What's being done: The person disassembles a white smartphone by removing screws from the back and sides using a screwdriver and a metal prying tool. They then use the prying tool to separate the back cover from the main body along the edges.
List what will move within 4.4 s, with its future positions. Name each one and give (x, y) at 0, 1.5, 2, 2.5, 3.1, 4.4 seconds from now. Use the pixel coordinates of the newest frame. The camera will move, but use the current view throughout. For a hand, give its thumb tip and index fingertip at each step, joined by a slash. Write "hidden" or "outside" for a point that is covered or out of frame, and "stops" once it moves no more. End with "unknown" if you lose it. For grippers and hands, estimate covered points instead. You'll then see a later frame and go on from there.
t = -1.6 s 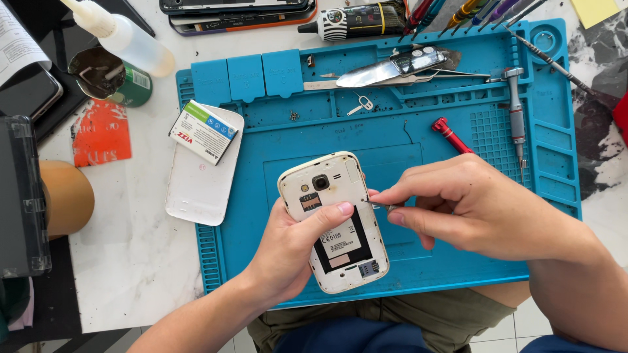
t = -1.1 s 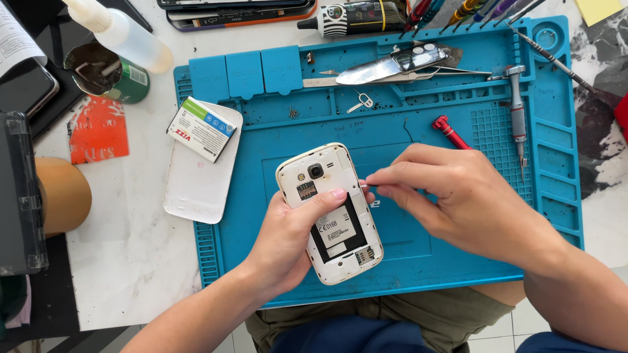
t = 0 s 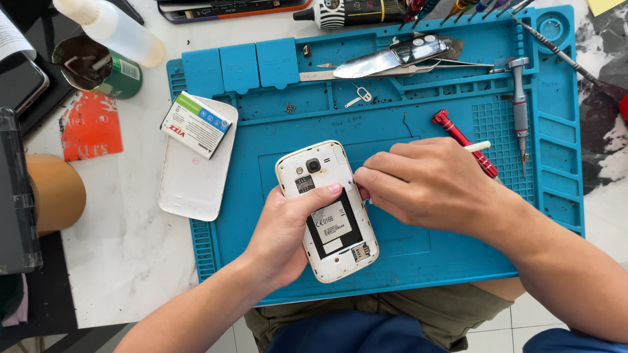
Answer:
right hand: (361, 178)/(368, 181) (356, 184)/(365, 181) (355, 182)/(369, 182) (355, 184)/(367, 183) (366, 190)/(371, 187) (360, 187)/(371, 184)

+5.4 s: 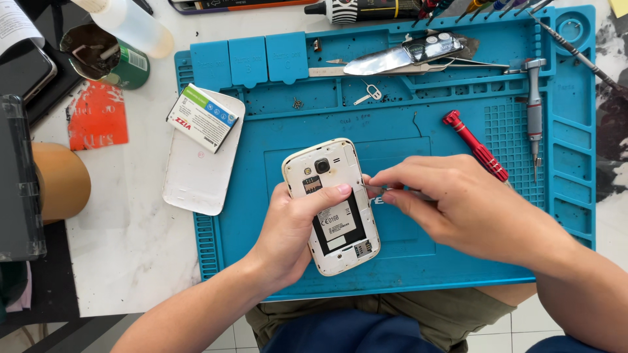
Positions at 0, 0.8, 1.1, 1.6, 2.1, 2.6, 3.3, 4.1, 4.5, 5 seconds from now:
white smartphone: (332, 207) (332, 207) (332, 207) (334, 207) (335, 206) (335, 205) (334, 224) (343, 215) stops
white-handled blade tool: (407, 193) (414, 196) (413, 197) (436, 202) (446, 175) (492, 135) (556, 79) (489, 26) (489, 26) (482, 28)
left hand: (347, 188)/(355, 168) (349, 187)/(357, 173) (349, 187)/(356, 169) (351, 185)/(359, 173) (354, 183)/(361, 174) (356, 187)/(362, 167) (371, 212)/(360, 195) (351, 201)/(365, 184) (335, 211)/(359, 181) (336, 208)/(357, 181)
right hand: (388, 198)/(370, 185) (385, 193)/(365, 181) (385, 191)/(365, 178) (381, 188)/(375, 178) (393, 178)/(378, 174) (410, 170)/(394, 161) (466, 63)/(495, 83) (440, 69)/(433, 55) (436, 70)/(434, 63) (523, 25)/(513, 28)

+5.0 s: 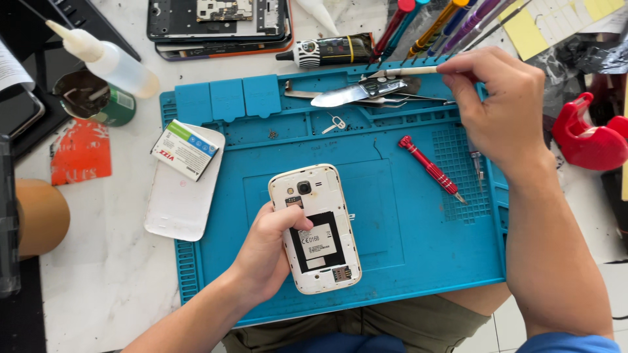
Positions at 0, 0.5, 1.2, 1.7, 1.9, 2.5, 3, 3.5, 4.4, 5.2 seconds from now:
white smartphone: (315, 228) (316, 229) (310, 217) (317, 232) (325, 228) (323, 227) (323, 227) (323, 227) (323, 227) (330, 228)
long metal tweezers: (417, 98) (417, 98) (417, 113) (388, 159) (388, 162) (368, 183) (365, 186) (363, 199) (411, 131) (416, 111)
left hand: (309, 224)/(328, 199) (309, 223)/(326, 197) (308, 234)/(328, 160) (332, 219)/(295, 191) (337, 217)/(309, 176) (324, 199)/(320, 176) (329, 205)/(324, 208) (324, 219)/(309, 226) (266, 165)/(164, 126) (362, 249)/(341, 166)
right hand: (447, 68)/(440, 70) (437, 82)/(427, 76) (434, 128)/(409, 134) (393, 170)/(373, 152) (393, 172)/(369, 152) (377, 189)/(358, 175) (373, 188)/(363, 183) (376, 199)/(362, 194) (417, 132)/(402, 126) (420, 130)/(386, 106)

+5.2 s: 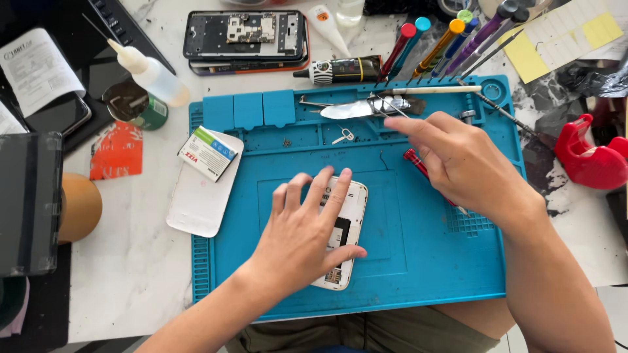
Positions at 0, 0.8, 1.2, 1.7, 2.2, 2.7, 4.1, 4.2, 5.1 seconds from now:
white smartphone: (336, 231) (320, 220) (325, 228) (314, 225) (314, 222) (313, 218) (315, 240) (315, 239) (314, 235)
long metal tweezers: (417, 126) (458, 149) (459, 142) (447, 160) (449, 145) (441, 152) (452, 236) (451, 235) (438, 244)
left hand: (365, 254)/(348, 173) (304, 170)/(322, 162) (304, 200)/(330, 153) (270, 184)/(330, 148) (274, 183)/(325, 152) (270, 167)/(321, 150) (265, 173)/(354, 176) (265, 172)/(354, 175) (277, 202)/(330, 190)
right hand: (422, 143)/(390, 121) (421, 154)/(411, 140) (407, 161)/(416, 145) (405, 176)/(409, 161) (413, 170)/(402, 159) (401, 179)/(392, 173) (408, 237)/(406, 227) (408, 237)/(406, 225) (377, 229)/(378, 227)

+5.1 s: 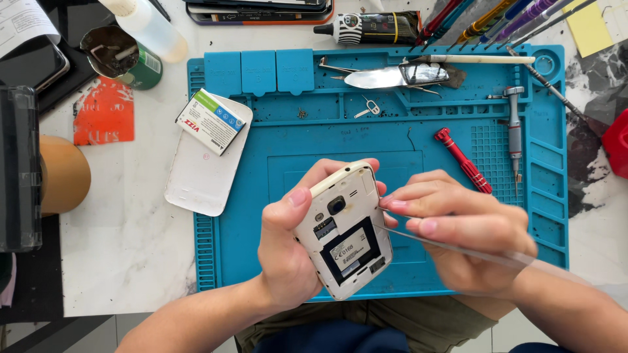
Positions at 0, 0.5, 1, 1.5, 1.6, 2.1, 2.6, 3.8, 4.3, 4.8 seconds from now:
white smartphone: (343, 231) (341, 234) (337, 236) (336, 234) (336, 236) (342, 255) (353, 252) (338, 234) (343, 237) (345, 233)
long metal tweezers: (496, 255) (506, 206) (498, 256) (499, 234) (496, 221) (479, 198) (477, 183) (496, 260) (469, 153) (483, 91)
left hand: (302, 192)/(363, 179) (296, 171)/(375, 164) (289, 175)/(376, 167) (290, 167)/(371, 165) (298, 164)/(377, 169) (336, 171)/(392, 203) (349, 167)/(401, 211) (306, 154)/(380, 168) (319, 164)/(393, 180) (310, 147)/(390, 170)
right hand: (415, 226)/(422, 228) (435, 216)/(431, 210) (442, 246)/(441, 237) (428, 232)/(433, 226) (433, 225)/(431, 220) (421, 231)/(417, 224) (419, 219)/(422, 220) (416, 229)/(405, 230) (426, 194)/(428, 186) (511, 97)/(489, 89)

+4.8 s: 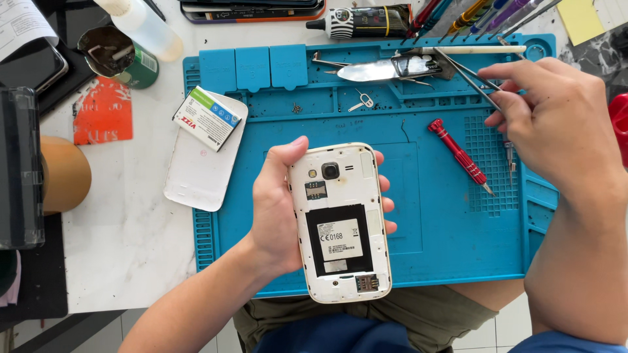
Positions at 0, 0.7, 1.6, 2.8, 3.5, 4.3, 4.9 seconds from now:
white smartphone: (339, 223) (346, 225) (356, 212) (357, 216) (356, 197) (346, 171) (324, 158)
long metal tweezers: (476, 82) (480, 82) (473, 76) (462, 70) stops
dark metal prying tool: (520, 56) (520, 56) hidden (581, 64) outside (426, 72) (465, 121)
left hand: (304, 139)/(383, 160) (331, 150)/(391, 174) (365, 171)/(368, 152) (364, 185)/(375, 162) (358, 162)/(374, 151) (347, 178)/(321, 93) (337, 182)/(297, 80)
right hand: (503, 87)/(482, 79) (523, 77)/(521, 82) (482, 75)/(491, 49) (526, 71)/(530, 56) (626, 79)/(606, 41) (435, 140)/(400, 118) (429, 178)/(439, 156)

